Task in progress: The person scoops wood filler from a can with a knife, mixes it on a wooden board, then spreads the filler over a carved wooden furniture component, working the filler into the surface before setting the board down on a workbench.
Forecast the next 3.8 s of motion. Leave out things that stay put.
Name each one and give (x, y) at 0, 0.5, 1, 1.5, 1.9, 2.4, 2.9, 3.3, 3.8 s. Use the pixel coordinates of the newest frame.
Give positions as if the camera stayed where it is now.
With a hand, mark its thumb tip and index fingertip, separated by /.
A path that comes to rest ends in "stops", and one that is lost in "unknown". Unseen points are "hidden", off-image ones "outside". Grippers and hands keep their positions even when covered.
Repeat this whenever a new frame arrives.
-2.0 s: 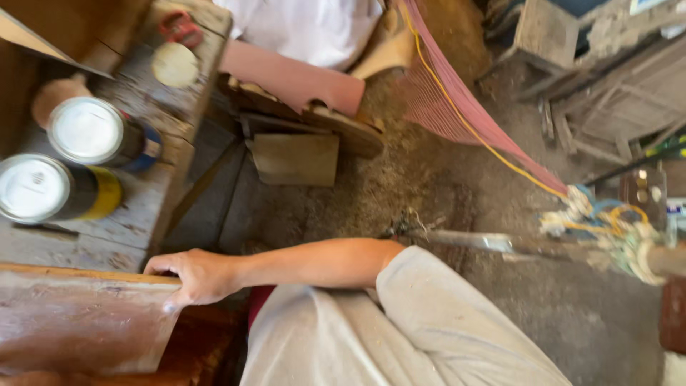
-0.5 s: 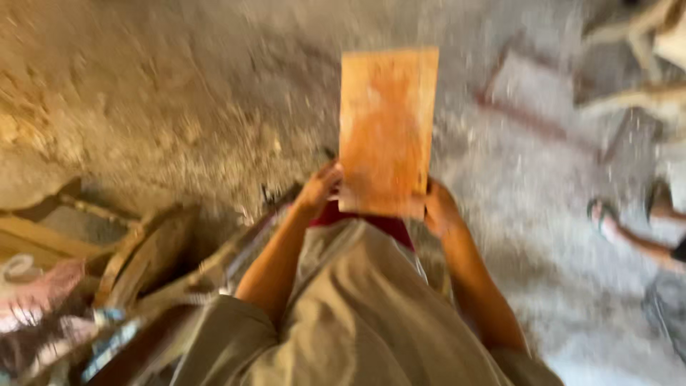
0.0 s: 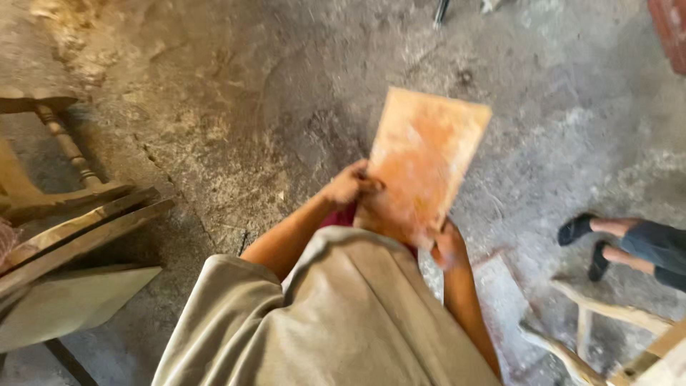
rectangular stained wooden board: (422, 166) (217, 47) (61, 71) outside outside outside outside outside outside
left hand: (381, 186)/(387, 169) (226, 82)/(214, 82) (93, 94)/(91, 106) outside outside outside outside outside outside
right hand: (425, 216)/(425, 198) (373, 82)/(375, 69) outside outside outside outside outside outside outside

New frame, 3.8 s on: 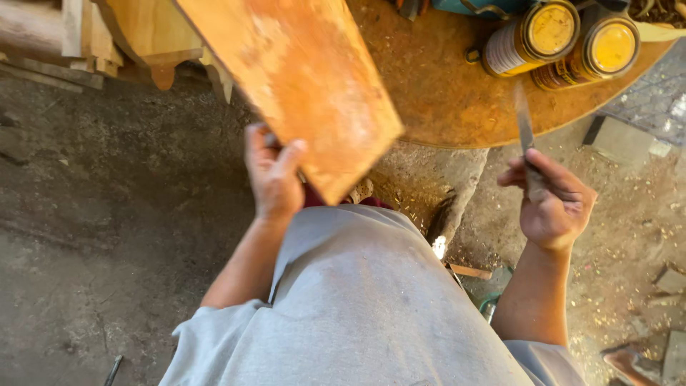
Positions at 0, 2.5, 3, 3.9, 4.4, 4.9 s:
rectangular stained wooden board: (300, 75) (385, 81) stops
dark-handled knife: (527, 145) (410, 175) (388, 145) (388, 55) (387, 15) (382, 10)
left hand: (303, 142)/(284, 124) outside unknown
right hand: (537, 183)/(534, 158) (401, 190)/(406, 185) (379, 161)/(383, 158) (356, 69)/(367, 67) outside outside

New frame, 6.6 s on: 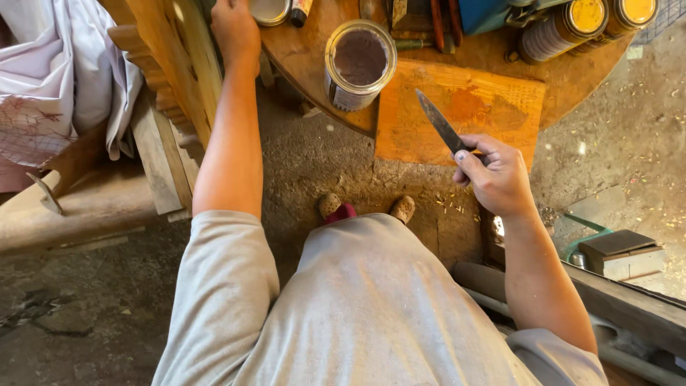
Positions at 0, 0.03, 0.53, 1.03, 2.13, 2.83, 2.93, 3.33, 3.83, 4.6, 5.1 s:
dark-handled knife: (450, 135) (450, 135) (442, 118) (397, 121) (525, 157) (496, 153) (497, 157) (528, 143) (411, 121) (541, 151) (513, 157)
red and white filler can: (359, 68) (359, 68) (375, 79) (384, 99) (399, 89) (392, 91) (392, 91) (387, 96) (391, 100) (358, 64) (359, 67)
left hand: outside outside (380, 121)/(341, 40) (372, 144)/(372, 89) (373, 126)/(356, 64) (372, 126)/(349, 71) (373, 126)/(349, 72) (379, 133)/(365, 78) (385, 146)/(390, 99) (353, 105)/(324, 29) unknown
right hand: (461, 155)/(454, 146) (461, 156)/(454, 145) (461, 130)/(458, 111) (411, 132)/(413, 129) (540, 172)/(542, 169) (514, 181)/(510, 161) (510, 194)/(502, 168) (556, 165)/(547, 152) (430, 130)/(429, 128) (557, 166)/(552, 160) (523, 183)/(520, 166)

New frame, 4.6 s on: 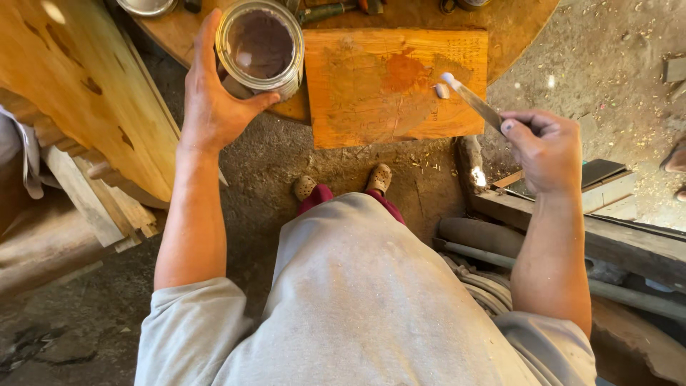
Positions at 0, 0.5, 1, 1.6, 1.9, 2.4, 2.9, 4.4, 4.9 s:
dark-handled knife: (486, 112) (463, 118) (469, 124) (463, 122) (498, 109) (405, 84) (329, 98) (463, 126) (460, 128)
red and white filler can: (260, 51) (265, 54) (265, 54) (265, 54) (265, 54) (280, 61) (303, 82) (261, 61) (261, 61)
round metal can lid: (146, 4) outside outside (142, 24) outside hidden hidden outside (184, 52)
right hand: (503, 125)/(498, 119) (476, 144)/(471, 128) (476, 150)/(476, 129) (483, 148)/(474, 130) (512, 128)/(506, 114) (429, 99)/(425, 81) (346, 107)/(348, 101) (470, 155)/(465, 134) (458, 155)/(457, 135)

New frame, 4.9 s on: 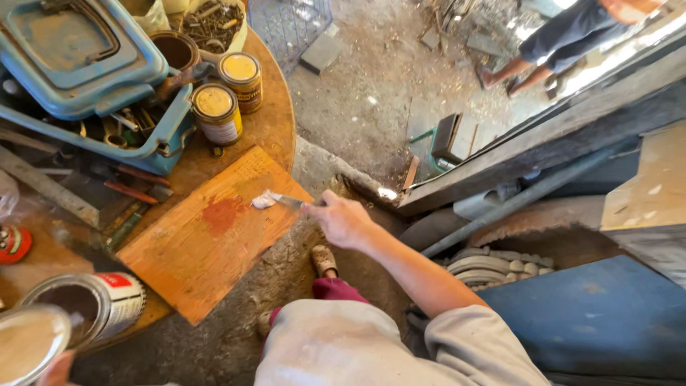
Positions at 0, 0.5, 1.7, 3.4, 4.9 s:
dark-handled knife: (300, 204) (321, 201) (325, 239) (322, 197) (295, 218)
round metal can lid: (27, 345) hidden (52, 317) hidden hidden
small hardener tube: outside outside outside outside (279, 252)
black tube cap: (5, 309) (5, 309) (5, 309) (5, 309) (289, 237)
right hand: (317, 220)/(303, 209) (333, 223)/(329, 210) (333, 246)/(325, 237) (337, 205)/(332, 196) (296, 238)/(291, 229)

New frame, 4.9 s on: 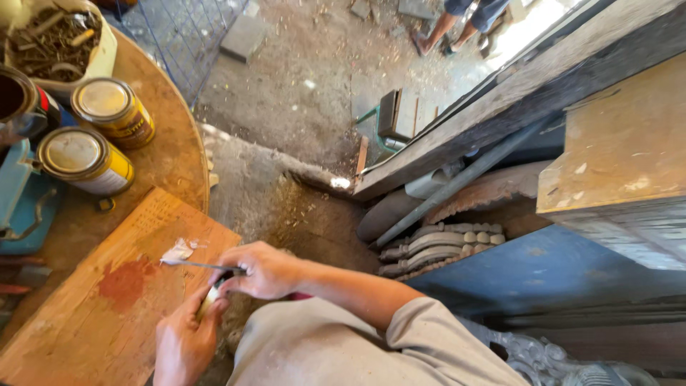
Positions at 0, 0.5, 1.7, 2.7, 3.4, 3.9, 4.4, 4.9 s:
dark-handled knife: (214, 267) (221, 246) (211, 247) (214, 186) (177, 160) (233, 206) (235, 217) (242, 228)
small hardener tube: (208, 302) (215, 288) (206, 288) (137, 318) (131, 363) (136, 329) (148, 316) (161, 305)
black tube cap: (220, 280) (226, 269) (220, 267) (218, 211) (186, 180) stops
left hand: (221, 303)/(211, 287) (229, 292)/(216, 273) (215, 286)/(204, 267) (144, 293)/(143, 278) (129, 356)/(125, 343) (135, 326)/(134, 318) (148, 312)/(146, 306) (162, 304)/(161, 295)
right hand: (218, 293)/(212, 281) (228, 272)/(220, 264) (224, 277)/(210, 264) (220, 225)/(209, 206) (197, 185)/(179, 165) (250, 208)/(234, 203) (259, 217)/(234, 209) (268, 228)/(244, 222)

